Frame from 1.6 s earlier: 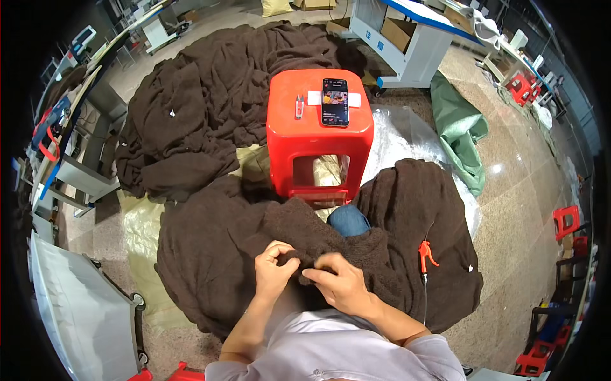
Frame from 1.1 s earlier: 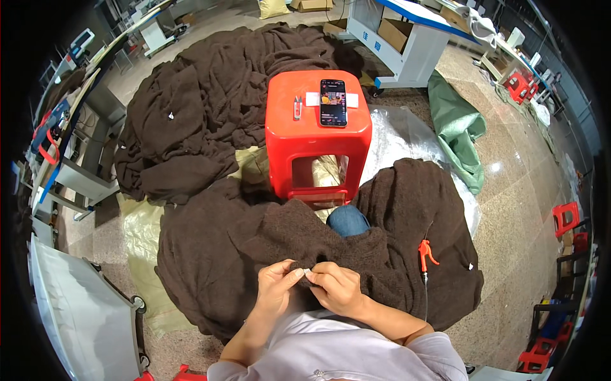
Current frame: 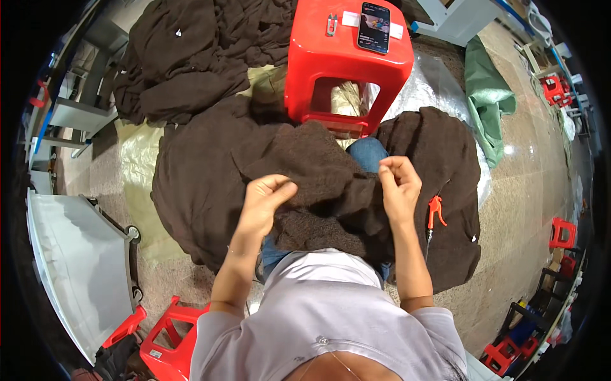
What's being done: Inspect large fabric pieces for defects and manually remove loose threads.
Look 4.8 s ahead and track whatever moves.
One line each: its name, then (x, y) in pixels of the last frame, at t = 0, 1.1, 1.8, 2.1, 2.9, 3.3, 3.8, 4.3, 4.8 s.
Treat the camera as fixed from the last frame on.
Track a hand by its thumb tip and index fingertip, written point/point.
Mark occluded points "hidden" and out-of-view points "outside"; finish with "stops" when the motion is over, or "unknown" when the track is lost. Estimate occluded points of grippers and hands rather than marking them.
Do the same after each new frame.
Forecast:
brown knit garment: (323, 186) (320, 183) (329, 191) (333, 192) (333, 183) (331, 182) (328, 180) (327, 180) (324, 192)
left hand: (300, 191)/(301, 183) (319, 196)/(321, 192) (269, 169)/(274, 162) (279, 163)/(287, 163) (333, 185)/(335, 178) (329, 204)/(331, 200) (319, 189)/(334, 181) (314, 189)/(326, 186) (294, 183)/(295, 176)
right hand: (379, 167)/(378, 161) (324, 179)/(332, 176) (374, 188)/(377, 178) (401, 184)/(401, 170) (351, 198)/(349, 191) (346, 212)/(343, 201) (339, 198)/(344, 194) (334, 203)/(336, 193) (370, 190)/(370, 177)

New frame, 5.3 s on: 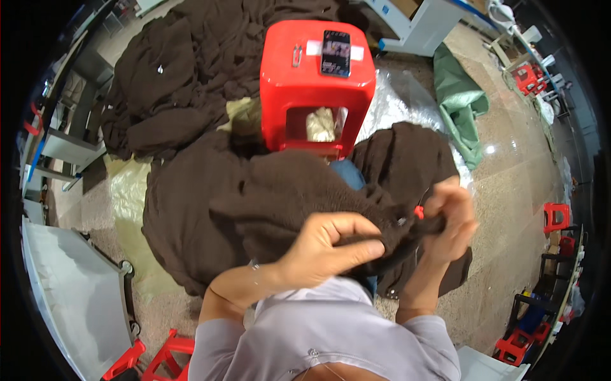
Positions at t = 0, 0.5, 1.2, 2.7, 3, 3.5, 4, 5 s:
left hand: (371, 245)/(375, 236) (324, 218)/(327, 209) (318, 209)/(321, 199) (306, 197)/(311, 194) (307, 206)/(304, 195) (302, 219)/(302, 213) (304, 208)/(311, 199) (306, 220)/(307, 212)
right hand: (461, 213)/(435, 194) (332, 218)/(338, 217) (324, 214)/(332, 216) (328, 216)/(322, 207) (325, 210)/(320, 202) (319, 231)/(319, 220) (322, 215)/(326, 212) (317, 221)/(321, 216)

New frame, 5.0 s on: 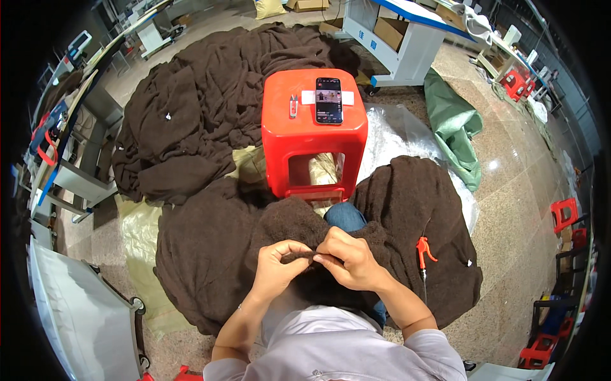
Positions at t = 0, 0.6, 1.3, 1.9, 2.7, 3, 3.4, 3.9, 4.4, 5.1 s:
brown knit garment: (310, 243) (315, 243) (320, 254) (310, 254) (310, 247) (307, 247) (308, 254) (307, 252) (297, 264) (128, 130)
left hand: (308, 260)/(309, 253) (298, 246)/(300, 231) (272, 237)/(274, 232) (302, 234)/(309, 233) (304, 259)/(303, 255) (299, 245)/(300, 245) (303, 247)/(303, 248) (306, 248)/(297, 228) (302, 318)/(314, 305) (138, 184)/(114, 163)
right hand: (318, 260)/(321, 255) (311, 264)/(314, 262) (377, 243)/(374, 231) (331, 257)/(329, 248) (321, 269)/(316, 258) (315, 256)/(318, 247) (325, 260)/(320, 249) (321, 253)/(319, 239) (332, 297)/(314, 290) (333, 249)/(330, 242)

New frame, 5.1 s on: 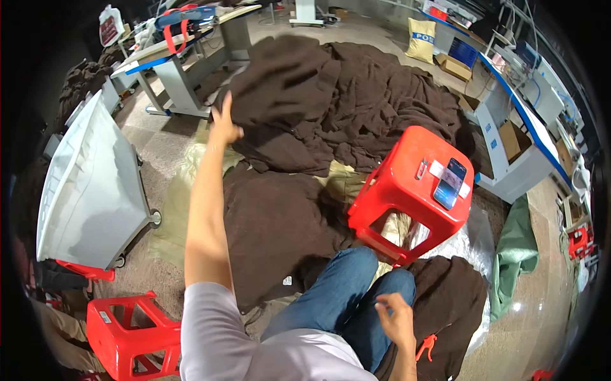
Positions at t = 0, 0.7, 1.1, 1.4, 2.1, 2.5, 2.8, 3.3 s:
brown knit garment: (279, 84) (267, 133) (267, 133) hidden hidden hidden hidden hidden
brown knit garment: (272, 229) (272, 229) (362, 297) (378, 290) (351, 272) (395, 308) (395, 325) (389, 320)
left hand: (244, 132)/(233, 98) (280, 254)/(278, 242) (319, 292)/(331, 269) (333, 301)/(343, 274) (254, 237)/(259, 230) (283, 292)/(281, 283) (293, 325)/(302, 304) (319, 313)/(321, 298)
right hand: (380, 305)/(382, 298) (342, 308)/(347, 291) (450, 309)/(442, 295) (466, 317)/(476, 314) (364, 302)/(371, 290) (495, 365)/(511, 358) unknown

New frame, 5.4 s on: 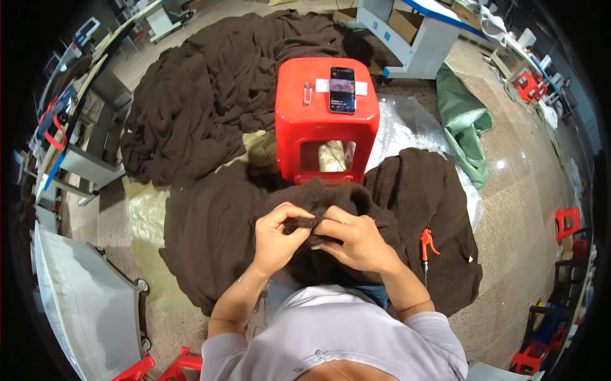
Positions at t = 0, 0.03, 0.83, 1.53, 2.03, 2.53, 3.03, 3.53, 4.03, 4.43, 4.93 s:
left hand: (310, 227)/(313, 216) (309, 226)/(313, 215) (305, 230)/(303, 224) (293, 206)/(293, 199) (307, 222)/(312, 211) (309, 229)/(309, 221) (307, 234)/(308, 226) (307, 232)/(305, 225) (312, 238)/(308, 231) (313, 230)/(312, 229) (311, 233)/(315, 230)
right hand: (322, 246)/(319, 233) (321, 247)/(318, 234) (308, 261)/(309, 251) (318, 248)/(308, 239) (325, 240)/(324, 231) (325, 230)/(324, 221) (320, 242)/(325, 236) (322, 241)/(320, 231) (326, 245)/(326, 238) (326, 241)/(336, 242) (327, 239)/(329, 234)

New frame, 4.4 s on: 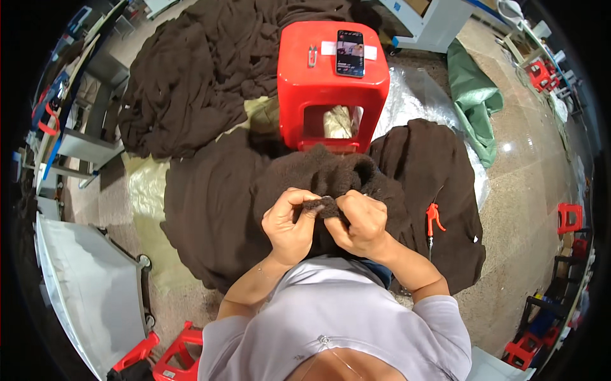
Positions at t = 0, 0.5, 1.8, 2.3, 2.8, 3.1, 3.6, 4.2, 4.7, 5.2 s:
brown knit garment: (325, 192) (324, 195) (328, 200) (336, 200) (338, 200) (341, 203) (332, 203) stops
left hand: (315, 201)/(314, 200) (313, 204)/(318, 201) (318, 205)/(318, 198) (314, 184)/(314, 175) (272, 172)/(277, 169) (296, 169)/(306, 164) (328, 186)/(329, 177) (318, 188)/(317, 185) (301, 184)/(301, 182) (290, 174)/(292, 170)
right hand: (329, 214)/(340, 215) (330, 211)/(332, 206) (325, 200)/(331, 198) (325, 198)/(329, 196) (400, 181)/(392, 164) (411, 186)/(412, 172) (349, 198)/(345, 192) (334, 197)/(340, 194) (361, 170)/(362, 169) (364, 169)/(365, 169)

